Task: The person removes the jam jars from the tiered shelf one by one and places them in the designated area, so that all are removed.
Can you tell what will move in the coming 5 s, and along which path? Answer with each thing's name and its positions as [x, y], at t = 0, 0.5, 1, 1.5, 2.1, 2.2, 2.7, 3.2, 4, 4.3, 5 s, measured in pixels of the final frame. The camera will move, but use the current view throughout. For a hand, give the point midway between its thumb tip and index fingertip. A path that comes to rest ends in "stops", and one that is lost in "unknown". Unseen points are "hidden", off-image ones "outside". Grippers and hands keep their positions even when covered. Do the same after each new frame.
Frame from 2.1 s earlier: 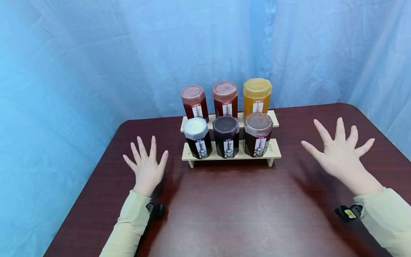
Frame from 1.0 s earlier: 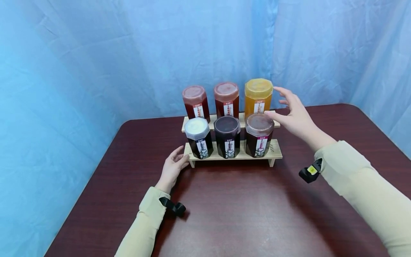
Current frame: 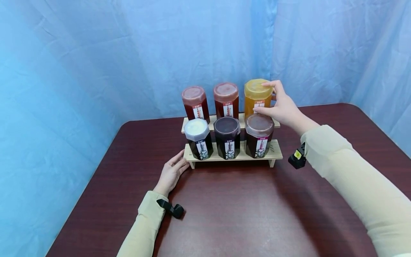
yellow jam jar: [258, 99] [258, 99] [260, 99] [274, 100] [304, 107] [309, 110] [330, 125] [345, 131] [359, 132] [363, 132] [366, 129]
right hand: [262, 98] [261, 98] [262, 98] [278, 96] [307, 104] [313, 108] [333, 122] [350, 127] [364, 127] [369, 124] [374, 120]

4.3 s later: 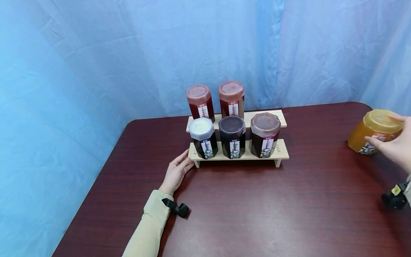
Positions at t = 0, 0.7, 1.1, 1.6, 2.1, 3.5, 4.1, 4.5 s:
right hand: [380, 123] [386, 119] [385, 120] [385, 120] [382, 117] [302, 107] [277, 98] [266, 95]

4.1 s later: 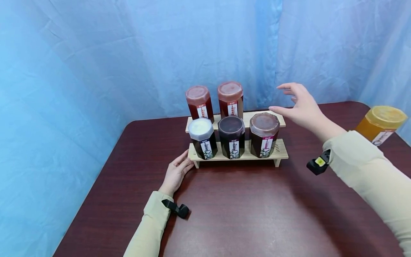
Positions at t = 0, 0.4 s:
right hand: [276, 98] [265, 95]

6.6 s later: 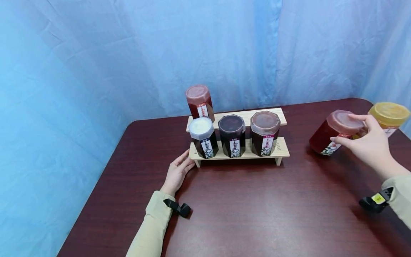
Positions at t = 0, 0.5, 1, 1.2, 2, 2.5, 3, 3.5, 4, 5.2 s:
red jam jar: [335, 132] [342, 134] [343, 133] [343, 133] [341, 130] [343, 128] [342, 127] [342, 127] [345, 124] [345, 124]
right hand: [341, 126] [347, 127] [349, 127] [349, 128] [350, 122] [351, 120] [351, 120] [352, 120] [362, 115] [315, 126]

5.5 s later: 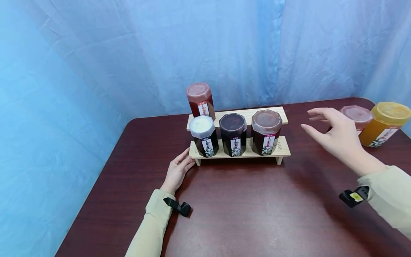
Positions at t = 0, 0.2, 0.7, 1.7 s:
right hand: [307, 120] [298, 112] [262, 103] [214, 97]

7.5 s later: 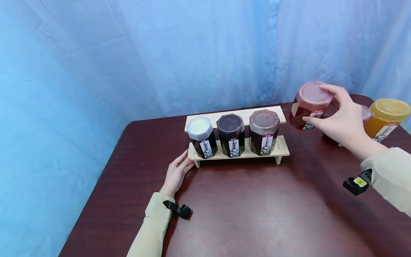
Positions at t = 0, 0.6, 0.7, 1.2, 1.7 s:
red jam jar: [310, 106] [312, 129] stops
right hand: [314, 102] [315, 124] stops

